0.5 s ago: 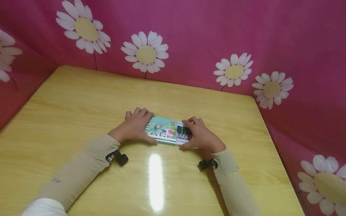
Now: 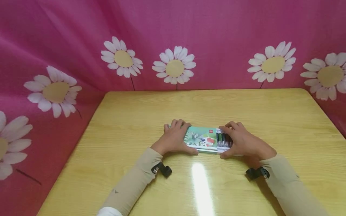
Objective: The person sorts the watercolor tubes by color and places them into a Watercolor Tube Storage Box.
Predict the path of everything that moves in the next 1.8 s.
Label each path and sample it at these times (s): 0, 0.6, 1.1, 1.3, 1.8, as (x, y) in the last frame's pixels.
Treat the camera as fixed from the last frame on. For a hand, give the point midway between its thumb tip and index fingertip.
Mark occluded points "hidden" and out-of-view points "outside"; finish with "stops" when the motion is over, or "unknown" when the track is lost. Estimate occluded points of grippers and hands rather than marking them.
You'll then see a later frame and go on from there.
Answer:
green illustrated watercolor box sleeve: (195, 137) (195, 137) (197, 138) (199, 138) (202, 139)
left hand: (194, 137) (198, 137) (201, 138) (203, 139) (206, 140)

